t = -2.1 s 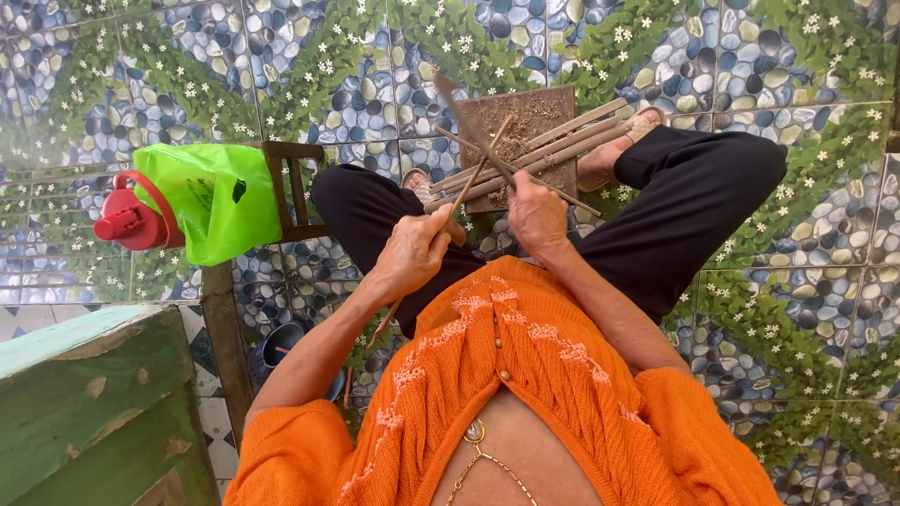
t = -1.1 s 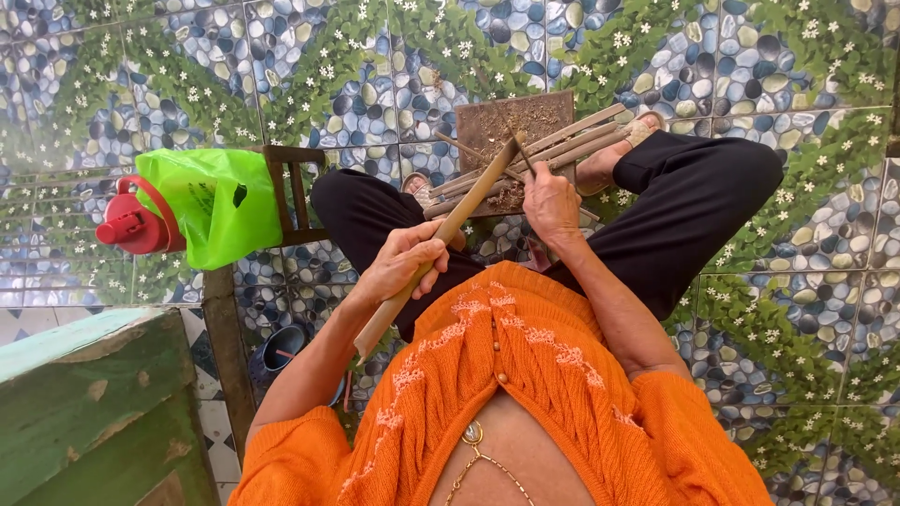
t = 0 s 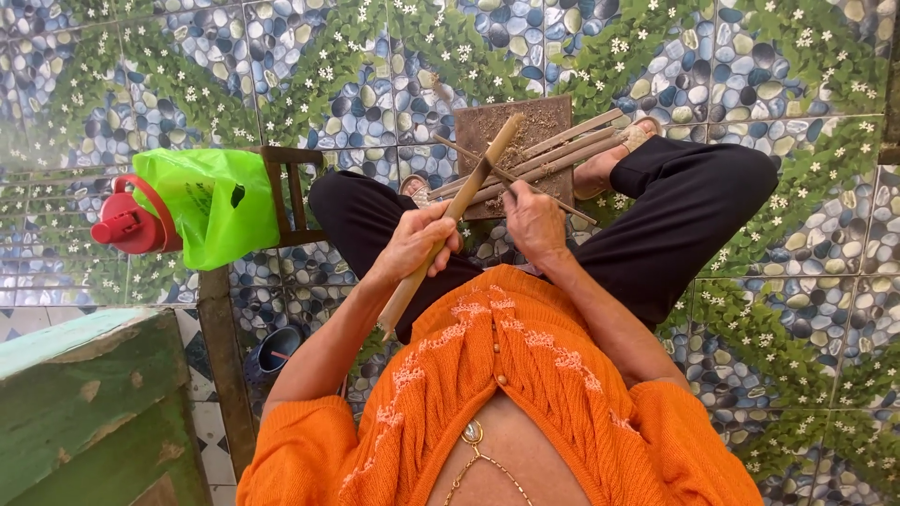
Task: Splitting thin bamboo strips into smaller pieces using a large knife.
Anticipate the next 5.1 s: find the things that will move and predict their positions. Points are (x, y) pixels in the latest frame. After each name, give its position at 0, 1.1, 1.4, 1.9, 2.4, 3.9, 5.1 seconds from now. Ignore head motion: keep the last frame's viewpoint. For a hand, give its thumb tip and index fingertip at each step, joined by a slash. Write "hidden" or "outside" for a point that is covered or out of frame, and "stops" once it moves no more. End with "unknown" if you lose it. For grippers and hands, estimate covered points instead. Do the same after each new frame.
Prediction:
large dark-bladed knife: (481, 155) (442, 172) (498, 142) (465, 157) (499, 137) (476, 143) (478, 137)
left hand: (452, 222)/(462, 200) (449, 211)/(459, 203) (448, 230)/(459, 210) (451, 211)/(465, 203) (448, 230)/(460, 209) (451, 229)/(467, 215) (457, 241)/(460, 215)
right hand: (510, 189)/(510, 200) (480, 217)/(491, 218) (516, 178)/(518, 186) (495, 193)/(503, 203) (511, 179)/(517, 182) (503, 190)/(508, 193) (507, 186)/(511, 189)

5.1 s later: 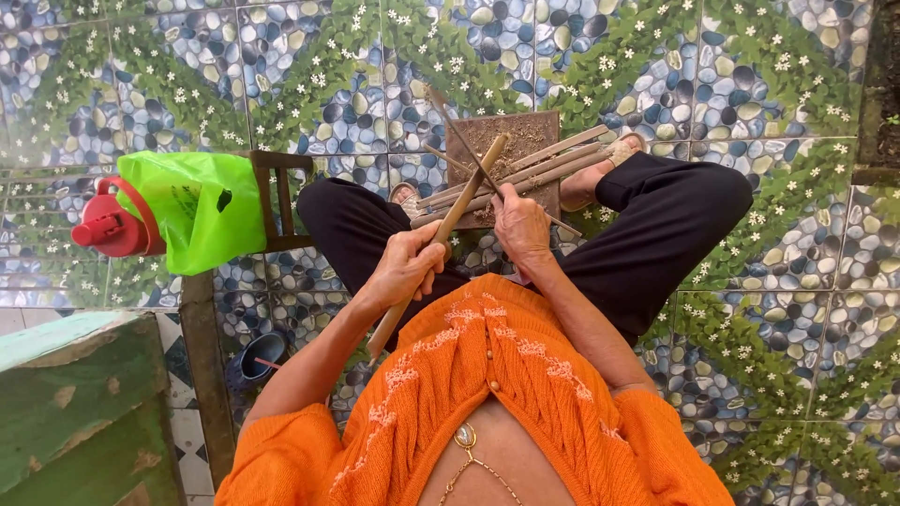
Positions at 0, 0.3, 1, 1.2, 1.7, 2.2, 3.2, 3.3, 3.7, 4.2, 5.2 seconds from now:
wide tan bamboo strip: (440, 238) (433, 254) (444, 230) (436, 253) (446, 228) (437, 252) (432, 266) (430, 267) (442, 220) (435, 251) (431, 251)
large dark-bladed knife: (468, 148) (486, 148) (446, 172) (498, 161) (438, 180) (502, 154) (495, 151) (498, 161) (430, 192) (488, 162) (493, 146)
left hand: (443, 250)/(448, 224) (437, 263)/(441, 236) (448, 234)/(459, 222) (441, 261)/(450, 238) (450, 234)/(456, 218) (443, 259)/(447, 238) (438, 273)/(445, 250) (434, 273)/(443, 249) (441, 222)/(451, 219) (435, 254)/(443, 236) (436, 244)/(447, 230)
right hand: (495, 197)/(499, 200) (503, 188)/(507, 189) (480, 212)/(485, 221) (508, 190)/(508, 193) (473, 222)/(480, 228) (516, 189)/(519, 189) (512, 192)/(514, 194) (510, 194)/(511, 196) (469, 236)/(477, 235) (504, 198)/(505, 202) (507, 192)/(509, 195)

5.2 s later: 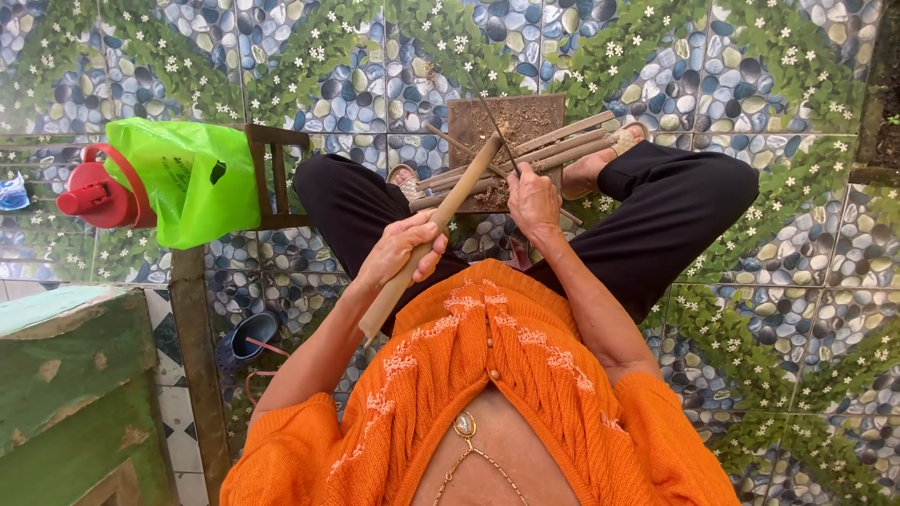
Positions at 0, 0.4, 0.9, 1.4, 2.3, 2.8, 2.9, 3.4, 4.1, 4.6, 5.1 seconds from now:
wide tan bamboo strip: (432, 233) (442, 191) (432, 217) (437, 197) (437, 210) (429, 236) (435, 229) (438, 213) (435, 212) (430, 236) (442, 206)
large dark-bladed knife: (498, 129) (449, 144) (496, 118) (454, 144) (465, 150) (492, 128) (489, 142) (453, 151) (441, 159) (497, 123) (423, 174)
left hand: (437, 226)/(449, 213) (443, 179)/(461, 198) (436, 206)/(448, 196) (441, 183)/(454, 197) (436, 197)/(453, 196) (435, 227)/(446, 221) (439, 214)/(450, 218) (440, 209)/(450, 204) (436, 201)/(452, 204) (433, 227)/(446, 216) (444, 208)/(449, 204)
right hand: (510, 176)/(512, 180) (484, 194)/(489, 202) (512, 169)/(514, 175) (489, 187)/(489, 198) (492, 190)/(494, 199) (510, 180)/(513, 180) (505, 183)/(508, 185) (491, 195)/(490, 205) (481, 207)/(486, 215) (514, 180)/(519, 179) (468, 225)/(471, 221)

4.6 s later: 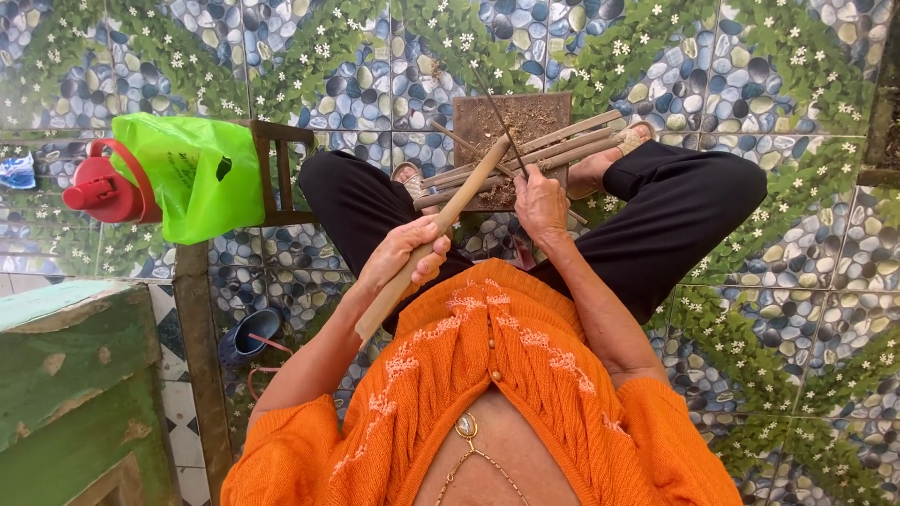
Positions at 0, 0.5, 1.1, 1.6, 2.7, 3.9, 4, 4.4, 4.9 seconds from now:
wide tan bamboo strip: (433, 233) (445, 204) (435, 240) (449, 206) (446, 204) (458, 185) (458, 183) (455, 171) (447, 167)
large dark-bladed knife: (502, 121) (427, 172) (495, 123) (435, 168) (442, 159) (457, 120) (456, 119) (449, 106) (448, 109)
left hand: (437, 225)/(450, 214) (448, 206)/(452, 201) (442, 239)/(452, 220) (452, 207)/(461, 204) (448, 205)/(459, 196) (467, 175)/(477, 180) (466, 172)/(474, 183) (456, 147)/(470, 172) (453, 166)/(452, 162)
right hand: (519, 178)/(523, 177) (472, 223)/(474, 219) (514, 179)/(516, 180) (474, 214)/(476, 214) (479, 202)/(483, 212) (475, 178)/(475, 146) (471, 177)/(472, 142) (470, 158)/(464, 135) (465, 157)/(463, 138)

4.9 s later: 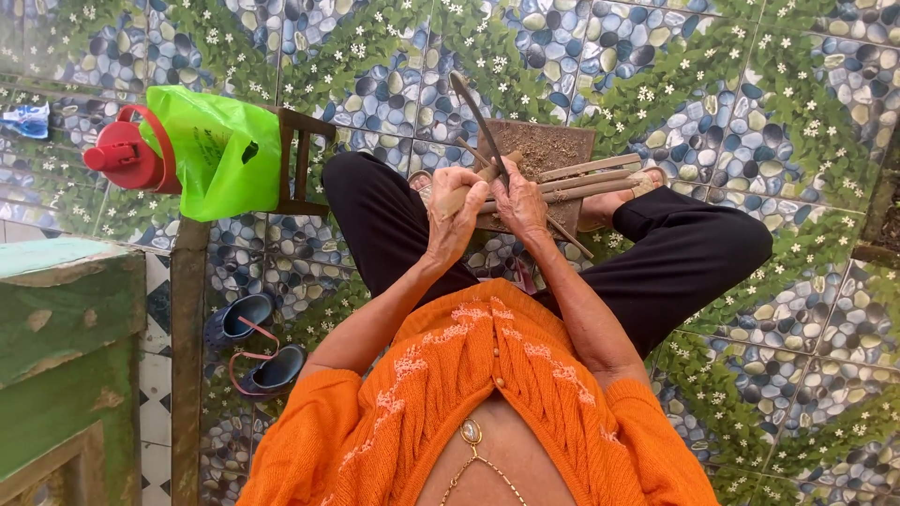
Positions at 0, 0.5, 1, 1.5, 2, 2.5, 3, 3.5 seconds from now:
wide tan bamboo strip: (475, 184) (461, 164) (454, 164) (468, 151) (468, 137) stops
large dark-bladed knife: (482, 128) (474, 148) (468, 153) (496, 138) (483, 130) (482, 135) (481, 134) (480, 123)
left hand: (482, 184)/(481, 180) (453, 149)/(460, 158) (439, 149)/(445, 155) (463, 133)/(469, 144) (460, 126)/(468, 131) (457, 128)/(465, 133) (452, 127)/(460, 132) (454, 118)/(453, 128)
right hand: (491, 177)/(491, 158) (497, 209)/(493, 208) (491, 211)/(486, 211) (510, 193)/(503, 195) (501, 193)/(496, 193) (499, 193)/(497, 193) (497, 192)/(492, 194) (498, 177)/(495, 184)

